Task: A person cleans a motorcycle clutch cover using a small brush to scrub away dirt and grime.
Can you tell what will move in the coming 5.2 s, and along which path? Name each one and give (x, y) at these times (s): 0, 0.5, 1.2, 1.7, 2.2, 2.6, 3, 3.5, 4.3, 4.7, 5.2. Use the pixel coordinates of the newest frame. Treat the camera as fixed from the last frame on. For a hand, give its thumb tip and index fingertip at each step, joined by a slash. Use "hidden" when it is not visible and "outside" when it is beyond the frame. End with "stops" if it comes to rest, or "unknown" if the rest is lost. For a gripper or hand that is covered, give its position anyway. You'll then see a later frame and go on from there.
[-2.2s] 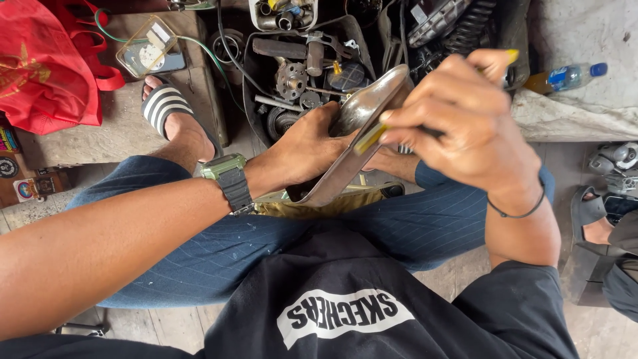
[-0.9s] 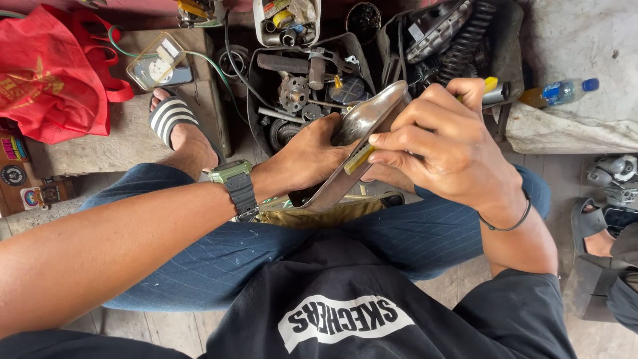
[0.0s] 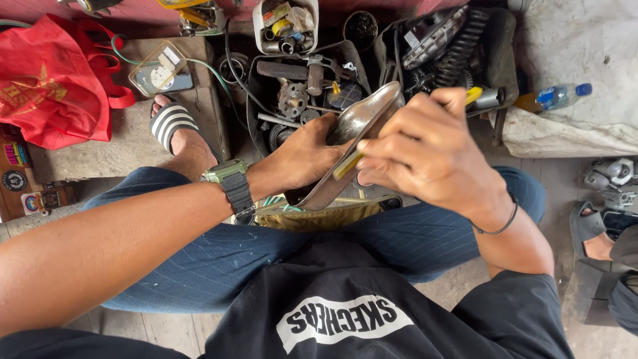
silver metal cover: (349, 147) (351, 145) (357, 143) (356, 143) (361, 149) (360, 202) (362, 224) (353, 235) (341, 226) (308, 245) (308, 231)
small yellow brush: (405, 134) (414, 124) (423, 119) (416, 126) (411, 151) (415, 236) (420, 280) (416, 265) (406, 226) (365, 249) (350, 254)
left hand: (366, 142)/(339, 146) (368, 139)/(341, 147) (372, 140)/(352, 145) (371, 141)/(349, 147) (370, 154)/(354, 159) (373, 213)/(370, 198) (373, 237)/(363, 228) (371, 247)/(366, 236) (362, 245)/(360, 224) (332, 258)/(326, 246) (327, 244)/(327, 222)
right hand: (350, 170)/(364, 151) (359, 151)/(378, 142) (369, 145)/(382, 137) (363, 152)/(373, 143) (355, 175)/(366, 165) (345, 252)/(357, 245) (344, 280)/(363, 280) (350, 271)/(357, 275) (343, 249)/(357, 238) (308, 272)/(324, 261) (296, 275)/(310, 268)

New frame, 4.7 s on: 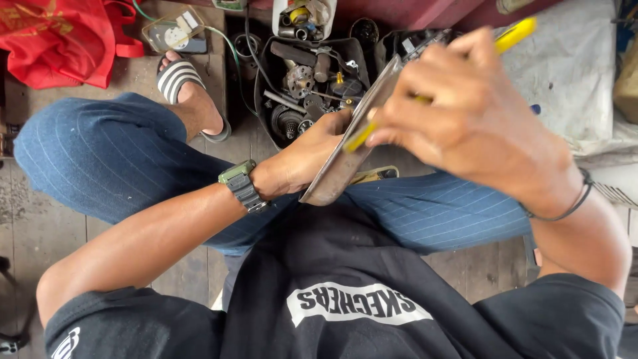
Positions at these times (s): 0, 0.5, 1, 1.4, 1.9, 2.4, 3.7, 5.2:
silver metal cover: (354, 132) (352, 123) (364, 135) (364, 140) (364, 139) (366, 139) (366, 136) (363, 128)
small yellow brush: (427, 97) (414, 99) (448, 92) (433, 113) (455, 97) (477, 81) (473, 93) (471, 113)
left hand: (381, 134)/(367, 140) (374, 127)/(367, 122) (391, 137)/(390, 124) (389, 139)/(376, 135) (393, 139)/(383, 123) (393, 136)/(388, 121) (382, 130)/(362, 132) (378, 124)/(369, 117)
right hand: (363, 137)/(383, 119) (353, 137)/(372, 122) (410, 101)/(403, 118) (369, 141)/(392, 138) (389, 124)/(406, 124) (412, 104)/(431, 104) (405, 115)/(448, 105) (411, 116)/(430, 103)

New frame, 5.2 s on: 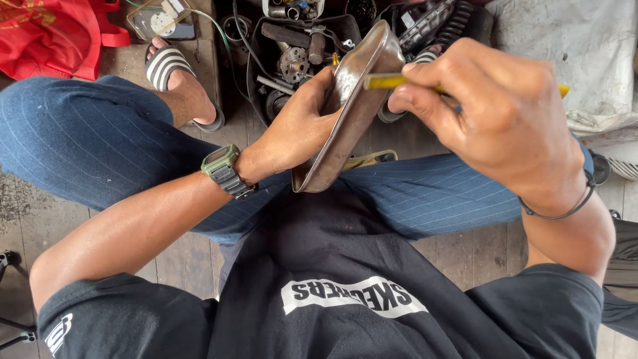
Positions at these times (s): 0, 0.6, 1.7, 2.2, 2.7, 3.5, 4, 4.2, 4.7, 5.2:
small yellow brush: (461, 87) (443, 105) (408, 149) (407, 150) (406, 148) (447, 104) (445, 104) (439, 114) (444, 107) (433, 119)
left hand: (362, 103)/(354, 96) (364, 100)/(360, 83) (355, 104)/(344, 97) (354, 106)/(342, 100) (358, 105)/(342, 101) (363, 103)/(358, 90) (361, 102)/(355, 93) stops
right hand: (395, 92)/(416, 77) (376, 115)/(400, 104) (346, 157)/(390, 163) (351, 153)/(393, 164) (353, 151)/(389, 157) (391, 100)/(409, 100) (383, 108)/(407, 105) (372, 130)/(394, 121) (376, 116)/(403, 110) (370, 123)/(393, 118)

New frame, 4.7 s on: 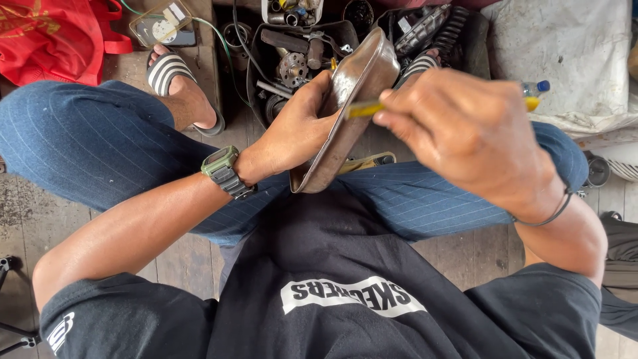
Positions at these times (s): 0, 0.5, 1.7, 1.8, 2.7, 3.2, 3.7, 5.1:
small yellow brush: (439, 107) (428, 118) (419, 132) (412, 141) (424, 124) (420, 130) (409, 144) (420, 131)
right hand: (372, 116)/(399, 110) (367, 123)/(389, 118) (359, 137)/(382, 130) (358, 149)/(372, 135) (365, 125)/(394, 127) (365, 132)/(378, 127) (353, 149)/(388, 152) (365, 135)/(381, 126)

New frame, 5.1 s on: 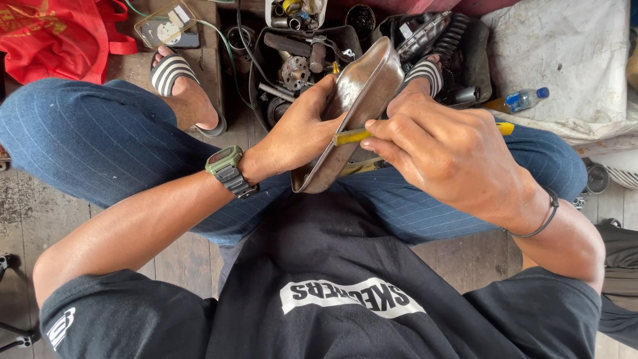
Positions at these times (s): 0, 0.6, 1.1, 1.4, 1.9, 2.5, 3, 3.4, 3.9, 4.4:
small yellow brush: (422, 133) (419, 141) (423, 146) (420, 151) (424, 142) (432, 134) (422, 126) (430, 121) (433, 124) (430, 131)
left hand: (363, 111)/(351, 107) (363, 116)/(350, 110) (367, 117)/(343, 114) (365, 119)/(340, 116) (365, 112)/(353, 105) (366, 111)/(356, 103) (364, 109)/(355, 104) (366, 113)/(348, 109) (368, 113)/(345, 112) (367, 113)/(343, 114)
right hand: (367, 136)/(383, 128) (362, 146)/(382, 140) (367, 155)/(381, 144) (366, 157)/(392, 157) (366, 156)/(383, 140) (373, 145)/(399, 141) (363, 151)/(410, 125) (370, 146)/(402, 122) (367, 148)/(409, 126) (367, 151)/(405, 134)

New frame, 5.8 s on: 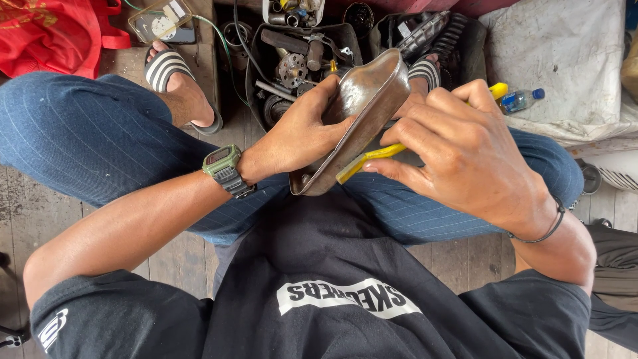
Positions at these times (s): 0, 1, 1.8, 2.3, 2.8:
silver metal cover: (351, 123) (354, 131) (359, 116) (368, 90) (389, 98)
small yellow brush: (420, 138) (422, 139) (423, 120) (430, 94) (470, 24)
left hand: (367, 118)/(344, 112) (374, 130)/(356, 121) (358, 82)/(384, 121) (361, 44)/(410, 110) (383, 39)/(425, 121)
right hand: (361, 163)/(396, 144) (364, 167)/(397, 144) (368, 148)/(400, 126) (378, 128)/(411, 104) (387, 75)/(433, 7)

